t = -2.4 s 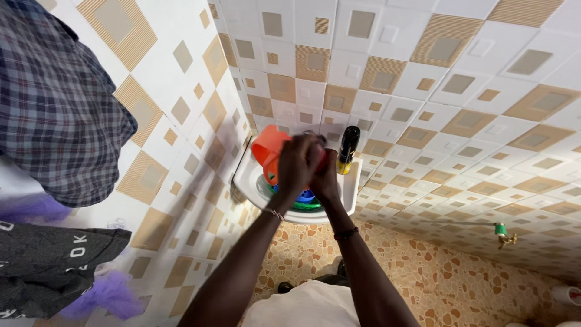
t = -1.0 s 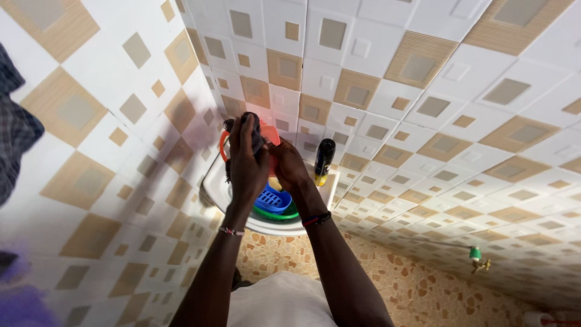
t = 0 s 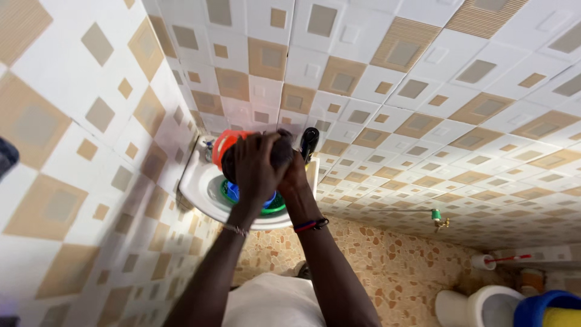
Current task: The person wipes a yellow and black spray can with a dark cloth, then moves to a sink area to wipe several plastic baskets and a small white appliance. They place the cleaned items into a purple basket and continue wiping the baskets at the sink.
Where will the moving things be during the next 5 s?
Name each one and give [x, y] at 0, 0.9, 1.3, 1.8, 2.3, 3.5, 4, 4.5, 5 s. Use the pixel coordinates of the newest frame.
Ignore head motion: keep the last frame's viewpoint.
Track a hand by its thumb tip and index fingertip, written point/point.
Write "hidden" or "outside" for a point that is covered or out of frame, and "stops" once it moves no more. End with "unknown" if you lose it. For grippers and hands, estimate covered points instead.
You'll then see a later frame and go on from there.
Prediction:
orange plastic caddy: [238, 153] [246, 127] [237, 145] [247, 146] [245, 148] [245, 147] [251, 173] [249, 188] [250, 187]
dark cloth: [268, 153] [199, 136] [181, 147] [201, 148] [187, 154] [186, 126] [208, 128] [227, 135] [239, 133]
left hand: [288, 153]/[275, 133] [205, 134]/[199, 138] [190, 140]/[191, 143] [206, 144]/[201, 142] [200, 148]/[188, 146] [194, 113]/[188, 116] [220, 126]/[221, 126] [272, 146]/[253, 139] [258, 141]/[252, 143]
right hand: [281, 140]/[266, 134] [282, 130]/[262, 122] [273, 139]/[258, 137] [283, 140]/[271, 138] [300, 119]/[271, 128] [271, 156]/[262, 158] [254, 172]/[257, 164] [248, 188]/[262, 157] [250, 187]/[267, 162]

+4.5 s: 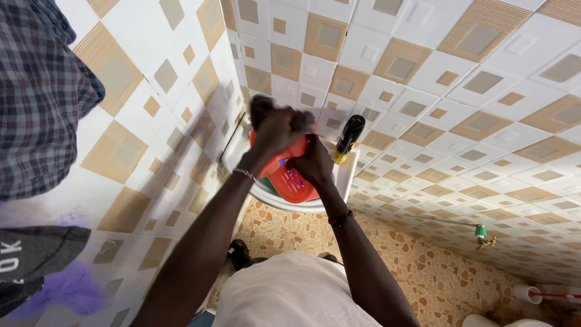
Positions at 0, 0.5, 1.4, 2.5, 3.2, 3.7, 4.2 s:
orange plastic caddy: [286, 166] [287, 166] [288, 161] [287, 136] [280, 144] [297, 144] [302, 139]
dark cloth: [272, 111] [284, 111] [281, 102] [252, 115] [244, 112] [268, 115] [273, 114]
left hand: [315, 127]/[297, 118] [301, 120]/[295, 122] [302, 111]/[291, 117] [261, 115]/[263, 114] [262, 110]/[267, 116] [285, 115]/[279, 118] [296, 132]/[290, 125]
right hand: [285, 166]/[302, 138] [287, 166]/[307, 143] [288, 164]/[306, 142] [300, 134]/[294, 125] [298, 139]/[301, 128] [316, 144]/[321, 134] [319, 136]/[323, 126]

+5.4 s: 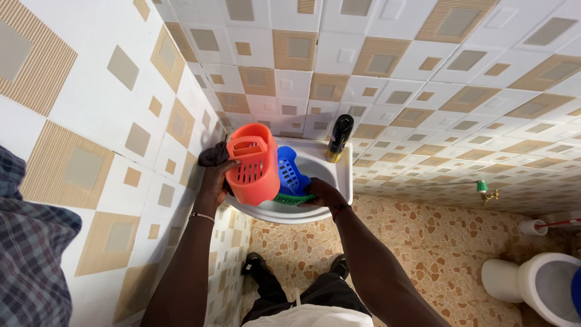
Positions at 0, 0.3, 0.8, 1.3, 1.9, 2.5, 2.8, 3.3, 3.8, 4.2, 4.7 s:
orange plastic caddy: [251, 164] [257, 162] [254, 173] [355, 215] outside outside outside outside outside outside outside
dark cloth: [214, 155] [217, 155] [211, 167] [344, 172] [567, 179] outside outside outside outside outside outside
green basket with blue soap dish: [290, 180] [296, 184] [304, 191] [389, 235] outside outside outside outside outside outside outside
left hand: [238, 161]/[238, 153] [240, 159]/[241, 153] [238, 175]/[238, 166] [344, 201]/[353, 184] [567, 207]/outside outside outside outside outside outside outside
right hand: [300, 186]/[299, 186] [304, 186]/[291, 195] [318, 189]/[309, 174] [397, 201]/[385, 196] outside outside outside outside outside outside outside

